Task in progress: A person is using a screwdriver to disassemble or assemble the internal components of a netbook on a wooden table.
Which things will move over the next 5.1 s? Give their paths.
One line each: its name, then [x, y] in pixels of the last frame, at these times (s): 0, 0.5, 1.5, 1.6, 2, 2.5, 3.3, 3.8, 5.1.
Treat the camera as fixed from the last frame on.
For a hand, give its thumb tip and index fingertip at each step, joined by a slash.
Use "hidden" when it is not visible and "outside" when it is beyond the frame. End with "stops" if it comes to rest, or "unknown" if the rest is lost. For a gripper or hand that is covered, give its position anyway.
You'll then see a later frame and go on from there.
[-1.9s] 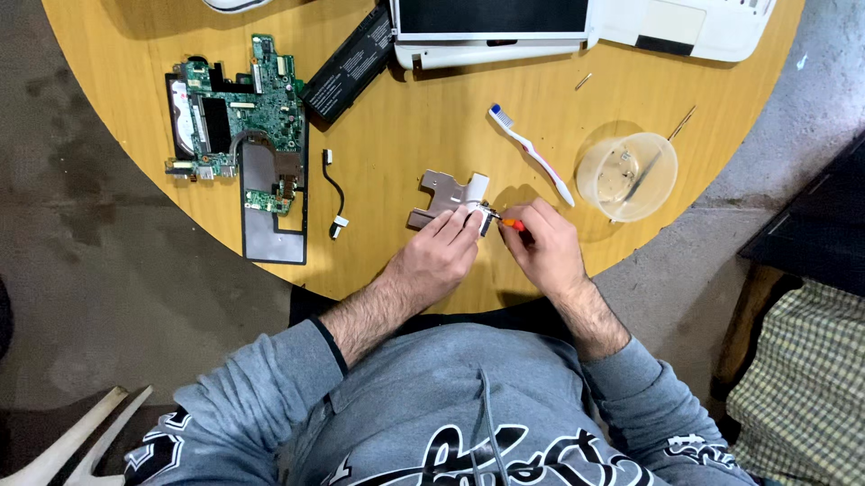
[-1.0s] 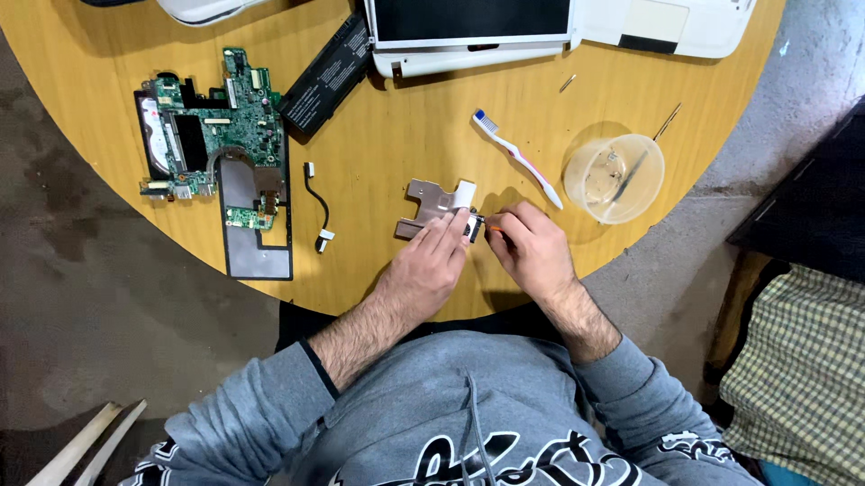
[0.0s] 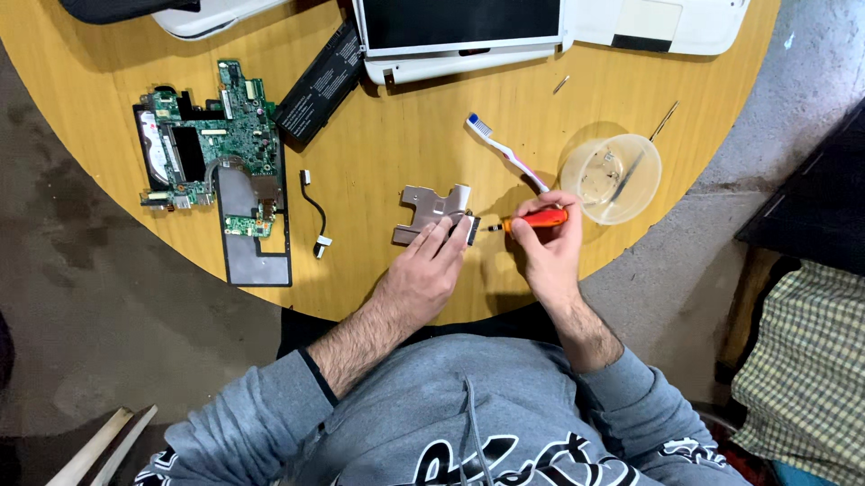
orange-red screwdriver: [531, 220] [524, 224] [519, 216] stops
right hand: [515, 218]/[544, 198] [505, 222]/[536, 208] [502, 213]/[532, 206] [499, 217]/[529, 210] [504, 217]/[532, 209] [500, 216]/[529, 211] [507, 218]/[537, 212] [506, 217]/[534, 213] [499, 219]/[524, 213]

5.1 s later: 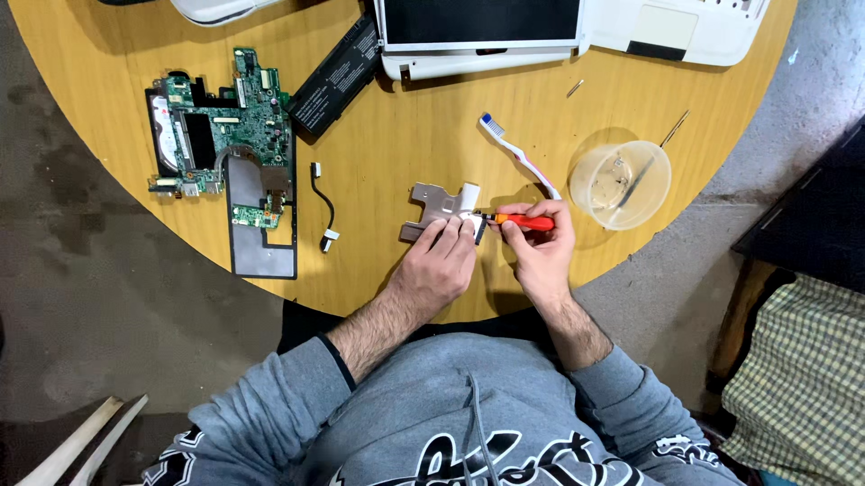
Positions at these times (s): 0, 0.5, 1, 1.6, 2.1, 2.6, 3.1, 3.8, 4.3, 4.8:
orange-red screwdriver: [520, 221] [520, 221] [521, 222] [527, 222] [520, 224] [524, 227] [521, 229] [537, 232] [530, 211] [527, 212]
right hand: [506, 220]/[531, 215] [506, 221]/[528, 217] [505, 222]/[529, 218] [510, 222]/[547, 208] [508, 224]/[533, 218] [509, 226]/[535, 219] [507, 228]/[534, 219] [519, 231]/[554, 223] [505, 224]/[540, 199] [509, 223]/[535, 199]

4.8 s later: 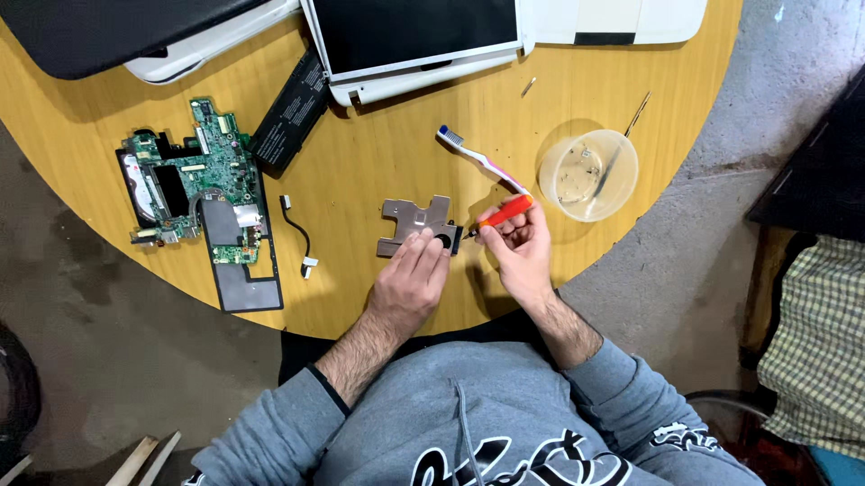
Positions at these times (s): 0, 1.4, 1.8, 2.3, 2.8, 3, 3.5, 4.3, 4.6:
orange-red screwdriver: [500, 215] [534, 214] [536, 210] [499, 222] [495, 219] [495, 218] [496, 220] [496, 220] [488, 204]
right hand: [484, 227]/[506, 201] [517, 208]/[543, 210] [516, 206]/[545, 204] [482, 228]/[512, 210] [480, 224]/[509, 204] [480, 223]/[510, 206] [482, 225]/[510, 208] [478, 227]/[512, 203] [473, 211]/[496, 185]

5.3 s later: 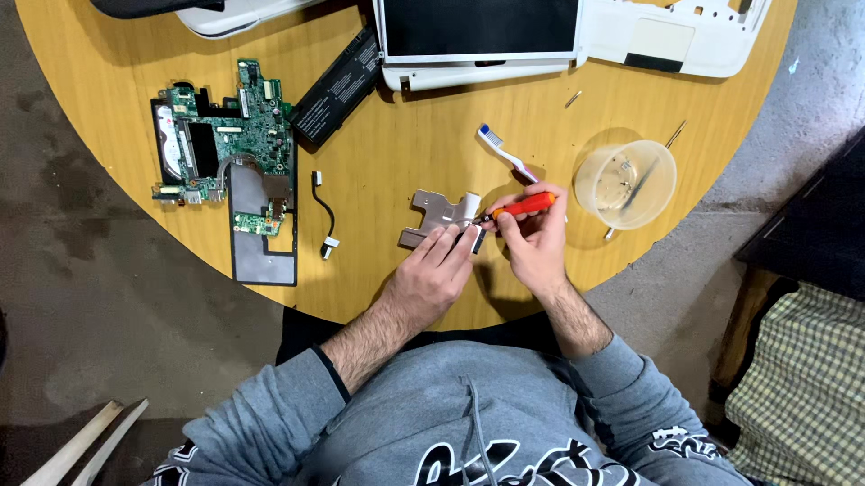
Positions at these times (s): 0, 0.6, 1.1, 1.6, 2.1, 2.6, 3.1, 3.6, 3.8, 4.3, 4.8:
orange-red screwdriver: [520, 207] [526, 213] [525, 216] [524, 215] [522, 213] [523, 214] [526, 215] [488, 252] [483, 253] stops
right hand: [502, 212]/[529, 190] [514, 219]/[545, 194] [510, 221]/[543, 201] [508, 216]/[539, 198] [505, 216]/[537, 199] [505, 217]/[536, 200] [509, 217]/[543, 198] [485, 250]/[476, 240] [480, 248]/[473, 237] [480, 252]/[479, 246] [482, 253]/[480, 248]

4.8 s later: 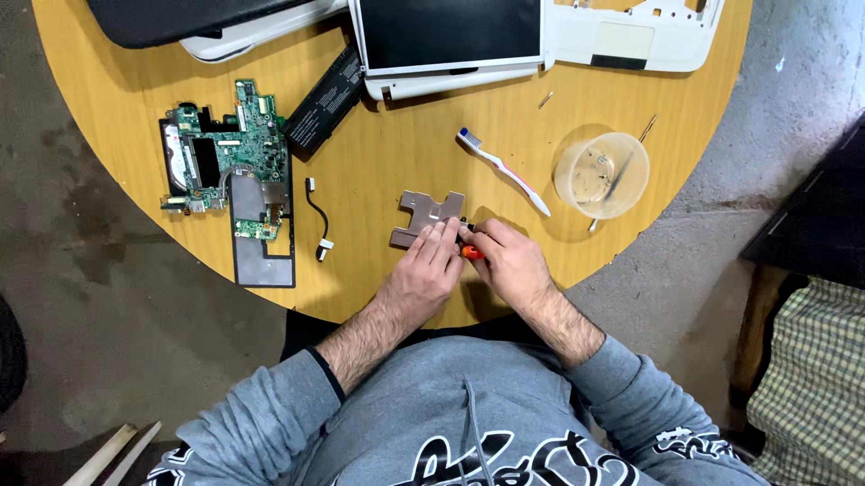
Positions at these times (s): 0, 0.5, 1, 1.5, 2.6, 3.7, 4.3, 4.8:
orange-red screwdriver: [470, 251] [486, 241] [515, 215] [511, 220] [509, 215] [502, 216] [491, 226] [493, 230]
right hand: [473, 251]/[471, 247] [474, 243]/[480, 246] [533, 202]/[501, 211] [517, 204]/[503, 211] [484, 217]/[502, 206] [477, 218]/[497, 206] [464, 228]/[482, 220] [466, 230]/[483, 223]

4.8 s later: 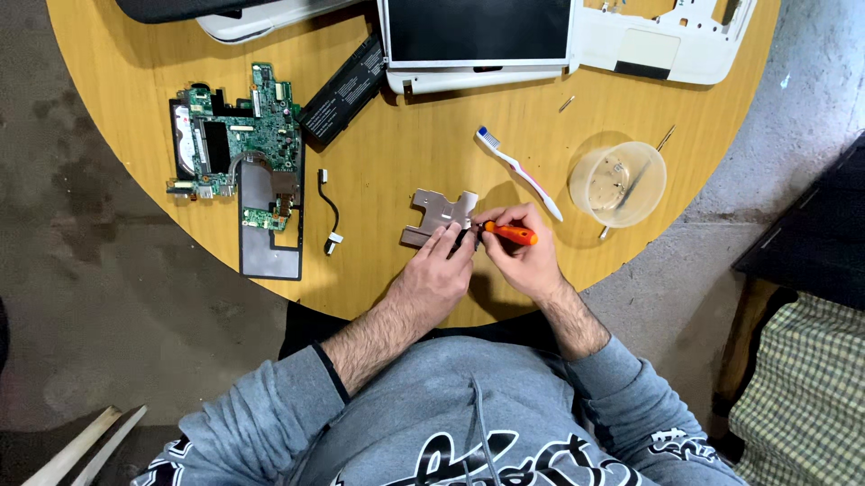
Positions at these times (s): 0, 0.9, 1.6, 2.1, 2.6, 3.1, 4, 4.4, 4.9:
orange-red screwdriver: [507, 232] [511, 227] [512, 226] [512, 227] [512, 227] [512, 227] [524, 208] [526, 208] [517, 210]
left hand: [465, 265]/[467, 253] [464, 265]/[467, 251] [463, 266]/[468, 250] [463, 265]/[468, 247] [463, 265]/[468, 248] [463, 265]/[467, 251] [469, 256]/[473, 244] [468, 252]/[475, 241] [465, 252]/[476, 238]
right hand: [479, 231]/[497, 224] [483, 229]/[503, 222] [484, 227]/[506, 220] [482, 229]/[505, 220] [481, 230]/[503, 220] [482, 228]/[505, 220] [501, 212]/[523, 202] [503, 212]/[525, 202] [492, 214]/[515, 203]

